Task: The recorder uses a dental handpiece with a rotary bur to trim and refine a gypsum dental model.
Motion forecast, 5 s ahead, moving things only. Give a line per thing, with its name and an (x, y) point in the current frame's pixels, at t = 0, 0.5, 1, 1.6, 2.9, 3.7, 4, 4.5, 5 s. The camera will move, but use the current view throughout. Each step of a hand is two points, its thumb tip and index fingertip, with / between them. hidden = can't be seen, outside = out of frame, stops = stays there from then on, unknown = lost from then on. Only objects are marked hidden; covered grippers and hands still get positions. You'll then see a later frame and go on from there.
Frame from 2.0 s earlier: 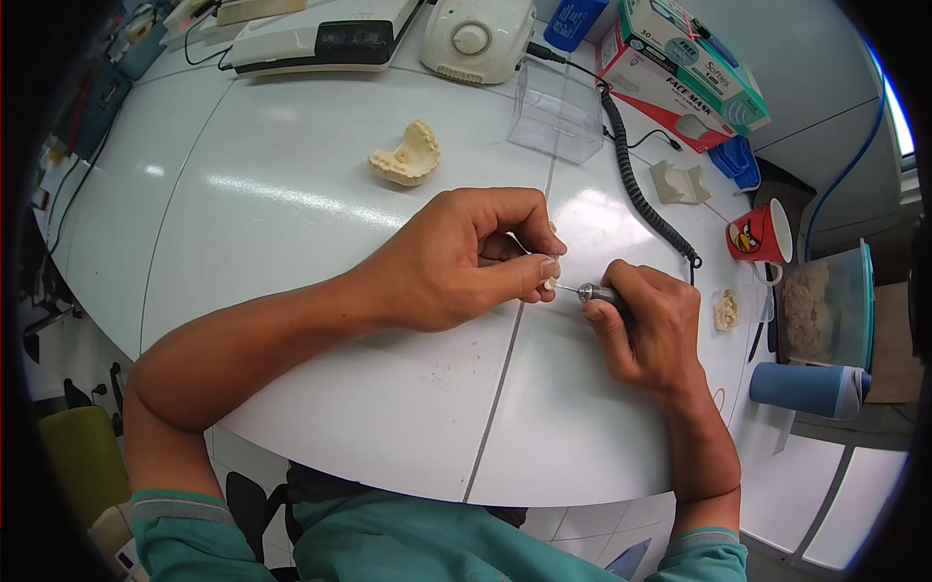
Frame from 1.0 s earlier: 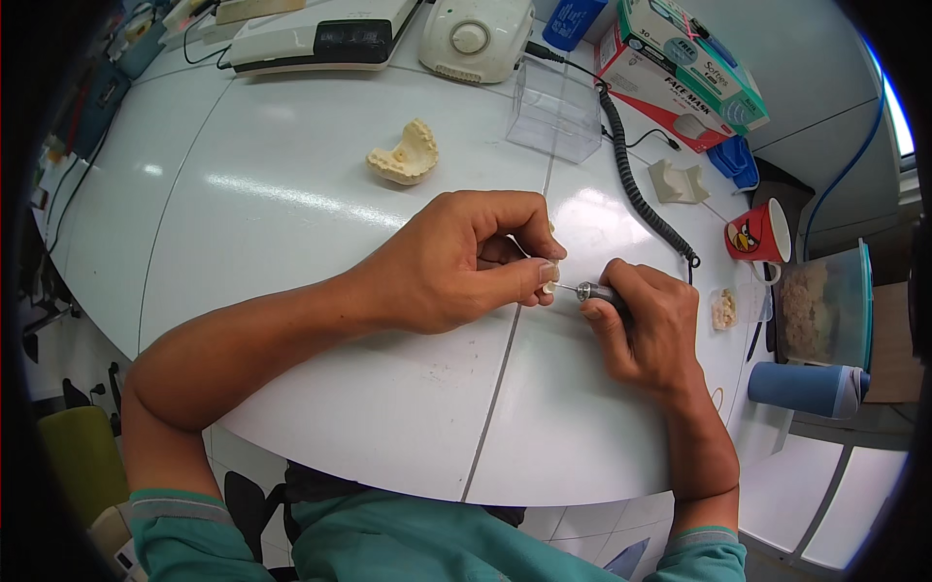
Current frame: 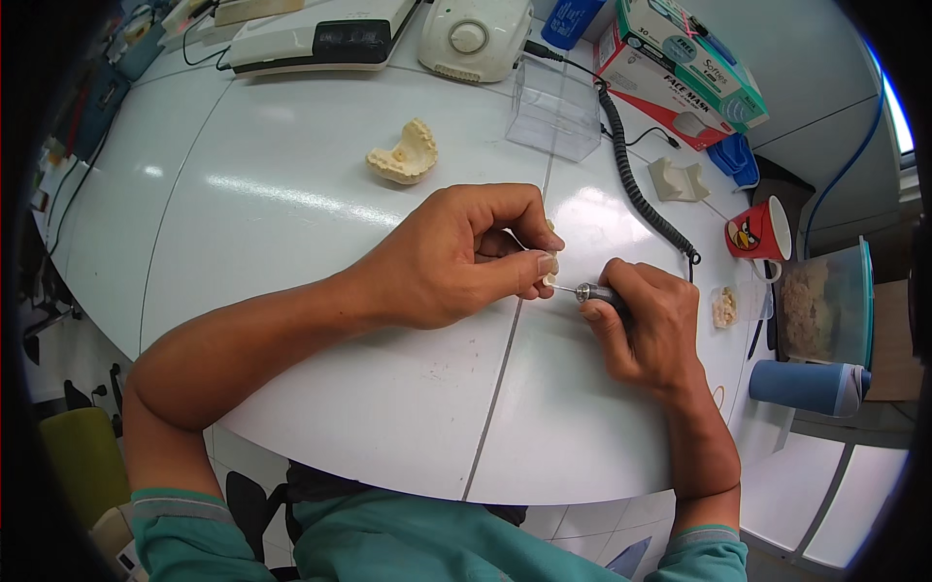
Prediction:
small ivory dental bridge piece: (549, 274) (544, 241) (538, 239) (538, 264) stops
left hand: (548, 264)/(547, 258) (537, 240)/(548, 222) (530, 271)/(548, 220) (527, 288)/(547, 245) (529, 291)/(547, 255) (533, 293)/(548, 257) (532, 292)/(548, 257) (529, 286)/(550, 252) (526, 281)/(547, 250)

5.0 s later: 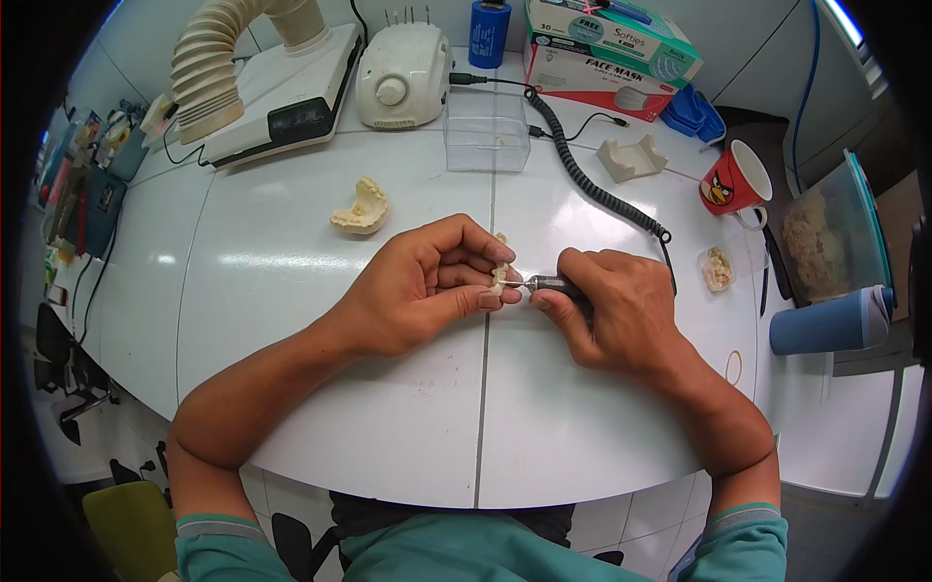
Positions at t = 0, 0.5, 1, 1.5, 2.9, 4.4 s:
left hand: (489, 293)/(504, 260) (490, 297)/(506, 263) (497, 302)/(506, 267) (497, 305)/(503, 270) (501, 316)/(495, 275) (489, 295)/(491, 248)

